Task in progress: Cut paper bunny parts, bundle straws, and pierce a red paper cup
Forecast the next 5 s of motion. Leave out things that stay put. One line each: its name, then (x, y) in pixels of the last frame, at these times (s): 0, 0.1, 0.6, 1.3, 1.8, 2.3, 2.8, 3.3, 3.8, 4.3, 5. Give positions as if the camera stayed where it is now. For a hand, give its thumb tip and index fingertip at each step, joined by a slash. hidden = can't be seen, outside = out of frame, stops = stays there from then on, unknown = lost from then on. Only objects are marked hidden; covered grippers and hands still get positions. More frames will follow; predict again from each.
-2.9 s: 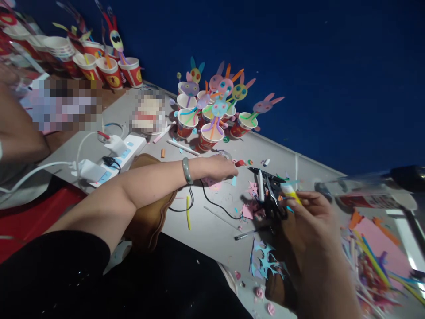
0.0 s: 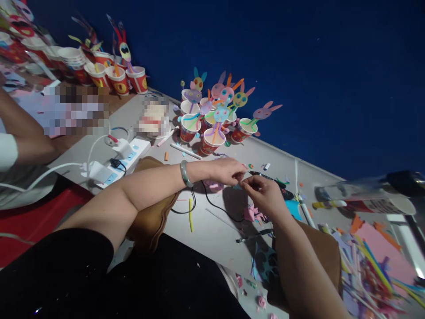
pink paper bunny head: (214, 186) (214, 186) (221, 187) (232, 188) (240, 184) (251, 179) (256, 192) (253, 192) (250, 193) stops
light blue paper bunny ear: (240, 183) (241, 184) (249, 183) (253, 184) (240, 191) (248, 187) (260, 177) (254, 179) stops
left hand: (233, 181)/(236, 182) (230, 180)/(234, 181) (214, 183)/(218, 181) (229, 188)/(227, 185) (234, 179)/(240, 181) (243, 177)/(241, 179) (248, 187)/(245, 188) (250, 188)/(243, 189) (248, 188)/(241, 189) (249, 187)/(240, 188) (243, 187)/(240, 188)
right hand: (240, 181)/(243, 188) (241, 181)/(245, 188) (250, 182)/(251, 187) (256, 181)/(256, 186) (242, 188)/(243, 195) (249, 185)/(249, 189) (265, 176)/(262, 180) (259, 176)/(257, 181) (256, 177)/(256, 183) (252, 181)/(255, 182) (249, 183)/(254, 181)

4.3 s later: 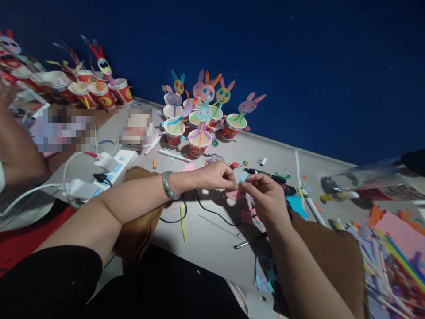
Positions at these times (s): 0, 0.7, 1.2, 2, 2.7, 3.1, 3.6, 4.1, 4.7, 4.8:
pink paper bunny head: (234, 193) (235, 192) (234, 193) (233, 170) (235, 174) (234, 182) (233, 184) (232, 184) (230, 186) (229, 187)
light blue paper bunny ear: (242, 179) (241, 180) (241, 181) (235, 157) (237, 159) (237, 168) (238, 170) (237, 170) (235, 172) (234, 173)
left hand: (239, 188)/(230, 189) (232, 188)/(229, 190) (230, 188)/(227, 191) (228, 168)/(225, 168) (232, 173)/(227, 172) (229, 179)/(225, 181) (229, 181)/(224, 183) (227, 181)/(225, 183) (233, 183)/(224, 183) (236, 184)/(224, 183)
right hand: (240, 181)/(245, 181) (237, 184)/(245, 181) (236, 184)/(241, 184) (232, 181)/(231, 179) (240, 175)/(239, 176) (246, 175)/(252, 169) (243, 177)/(247, 167) (241, 178)/(245, 169) (238, 180)/(243, 170) (236, 181)/(241, 171)

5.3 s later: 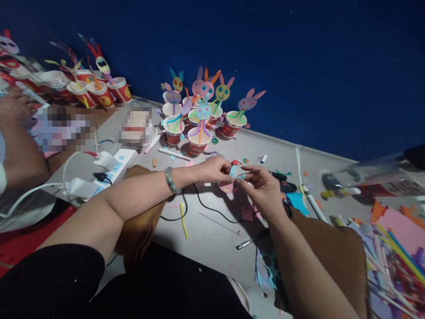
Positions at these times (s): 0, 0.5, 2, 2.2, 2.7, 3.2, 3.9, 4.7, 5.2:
left hand: (236, 181)/(223, 179) (237, 182)/(223, 179) (242, 174)/(225, 178) (245, 167)/(228, 175) (233, 176)/(224, 177) (235, 180)/(220, 176) stops
right hand: (235, 179)/(241, 168) (235, 179)/(240, 168) (236, 177)/(241, 182) (238, 175)/(242, 181) (234, 178)/(240, 184) (233, 177)/(240, 186) (232, 177)/(237, 186) stops

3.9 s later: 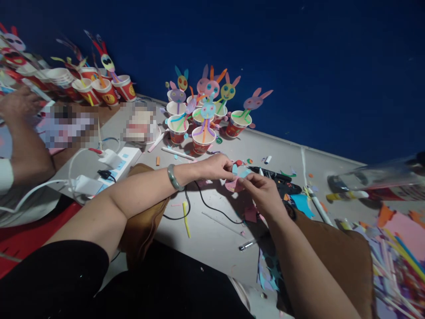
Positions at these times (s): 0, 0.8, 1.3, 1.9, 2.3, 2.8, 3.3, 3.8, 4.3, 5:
left hand: (238, 180)/(224, 175) (239, 179)/(224, 176) (236, 180)/(224, 176) (239, 179)/(231, 179) (236, 177)/(232, 177) (236, 176)/(234, 175) (243, 176)/(235, 169) (238, 179)/(223, 175) stops
right hand: (236, 177)/(241, 187) (236, 178)/(240, 185) (236, 178)/(239, 184) (231, 182)/(232, 188) (231, 180)/(235, 187) (232, 180)/(235, 187) (237, 175)/(239, 181) (235, 176)/(238, 184) stops

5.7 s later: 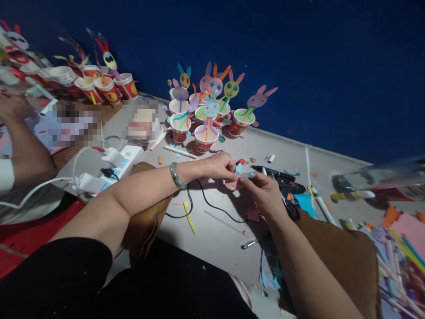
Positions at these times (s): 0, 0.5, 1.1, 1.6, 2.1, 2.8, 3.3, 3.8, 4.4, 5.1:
pink paper bunny head: (232, 183) (230, 184) (230, 185) (230, 184) (231, 185) (232, 185) (238, 176) (251, 171) stops
light blue paper bunny ear: (238, 168) (238, 170) (238, 171) (238, 171) (237, 171) (237, 169) (239, 175) stops
light blue paper bunny ear: (248, 175) (246, 176) (246, 176) (245, 177) (245, 176) (244, 177) (247, 181) stops
left hand: (241, 180)/(226, 176) (235, 180)/(224, 179) (239, 180)/(227, 178) (238, 180)/(227, 178) (235, 179)/(225, 178) (235, 179)/(224, 177) (236, 181)/(237, 172) (242, 162)/(239, 174) (246, 174)/(234, 178) (237, 166)/(240, 163)
right hand: (238, 178)/(240, 181) (236, 178)/(238, 183) (236, 179)/(239, 184) (236, 178)/(238, 184) (236, 179)/(238, 185) (245, 171)/(244, 182) (244, 176)/(246, 179) (255, 180)/(249, 181) (252, 178)/(259, 183) (254, 180)/(249, 182)

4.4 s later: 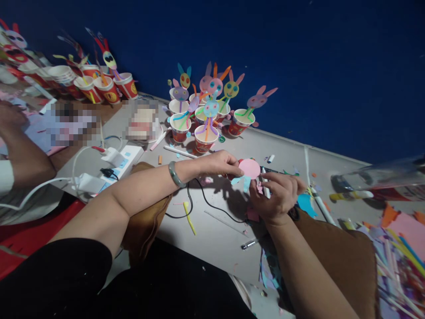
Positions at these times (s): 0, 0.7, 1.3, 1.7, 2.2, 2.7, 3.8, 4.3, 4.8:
left hand: (246, 175)/(234, 178) (237, 166)/(240, 163) (229, 168)/(236, 161) (231, 168)/(237, 162) (232, 168)/(237, 162) (230, 168)/(237, 161) stops
right hand: (252, 178)/(259, 184) (254, 181)/(249, 182) (251, 183)/(245, 185) stops

